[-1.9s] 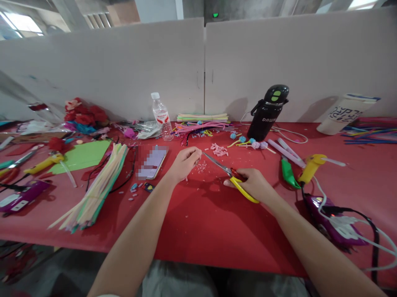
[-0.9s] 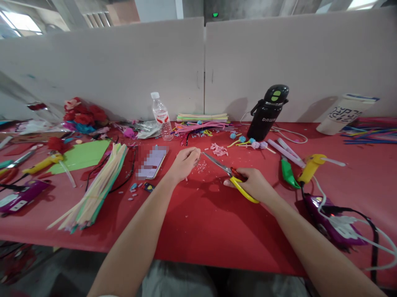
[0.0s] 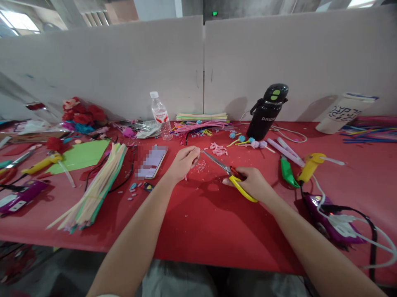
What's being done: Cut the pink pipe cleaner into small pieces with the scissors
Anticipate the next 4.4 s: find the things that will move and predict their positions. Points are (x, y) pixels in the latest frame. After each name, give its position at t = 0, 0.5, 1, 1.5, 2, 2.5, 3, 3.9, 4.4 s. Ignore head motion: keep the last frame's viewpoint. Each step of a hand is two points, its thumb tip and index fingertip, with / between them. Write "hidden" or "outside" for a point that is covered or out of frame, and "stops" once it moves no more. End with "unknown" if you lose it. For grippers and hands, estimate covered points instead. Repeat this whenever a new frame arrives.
yellow and red scissors: (230, 172) (231, 171) (230, 172) (232, 170) (238, 162) (238, 164) (232, 170) (229, 172) (229, 172)
left hand: (200, 150)/(196, 160) (201, 152)/(199, 160) (200, 152)/(200, 159) (187, 166)/(177, 174) (200, 148)/(198, 150) (205, 145)/(203, 147) (197, 154)/(197, 155) (198, 153)/(200, 158) (199, 154)/(200, 159)
right hand: (226, 183)/(242, 182) (226, 182)/(243, 181) (226, 183)/(243, 183) (226, 181)/(245, 181) (233, 171)/(244, 176) (231, 172)/(245, 177) (227, 180)/(241, 180) (226, 183)/(243, 183) (226, 183)/(243, 184)

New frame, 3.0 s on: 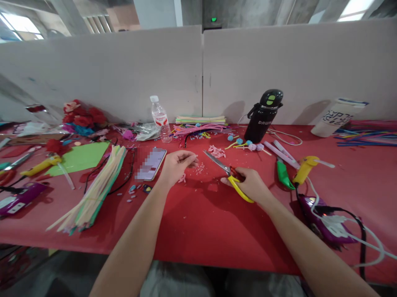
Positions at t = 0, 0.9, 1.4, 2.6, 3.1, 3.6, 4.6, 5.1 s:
left hand: (196, 157)/(195, 157) (196, 155)/(198, 160) (197, 156)/(198, 162) (197, 157)/(197, 162) (196, 156)/(193, 167) stops

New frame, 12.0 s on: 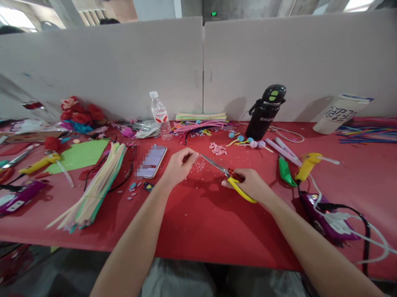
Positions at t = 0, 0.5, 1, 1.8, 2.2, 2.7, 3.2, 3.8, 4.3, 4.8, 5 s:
yellow and red scissors: (228, 173) (228, 172) (228, 172) (228, 173) (230, 170) (235, 165) (243, 158) (242, 157) (234, 164) stops
short pink pipe cleaner piece: hidden hidden hidden hidden hidden hidden hidden hidden (207, 142) (204, 153) (205, 150)
left hand: (197, 155)/(196, 160) (197, 155)/(196, 159) (197, 155)/(197, 159) (198, 156)/(196, 159) (191, 157)/(191, 160) (182, 155)/(174, 162) (208, 146)/(207, 146) (213, 146)/(212, 147) (207, 144)/(206, 142) (204, 151)/(204, 155) (205, 148)/(205, 151)
right hand: (225, 185)/(241, 183) (225, 184)/(242, 183) (224, 185)/(241, 183) (225, 185)/(241, 184) (226, 180)/(244, 180) (229, 174)/(245, 177) (238, 165)/(251, 172) (236, 164)/(249, 170) (230, 173)/(243, 176) stops

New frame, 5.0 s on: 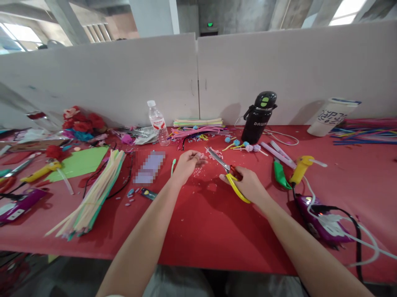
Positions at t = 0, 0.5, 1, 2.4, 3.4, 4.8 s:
short pink pipe cleaner piece: (201, 156) (199, 154) (197, 154) (195, 151) (202, 154) (195, 154)
left hand: (201, 154)/(201, 157) (196, 156)/(195, 155) (196, 155)/(197, 154) (193, 152)/(195, 153) (202, 156)/(203, 158) (194, 156)/(197, 159)

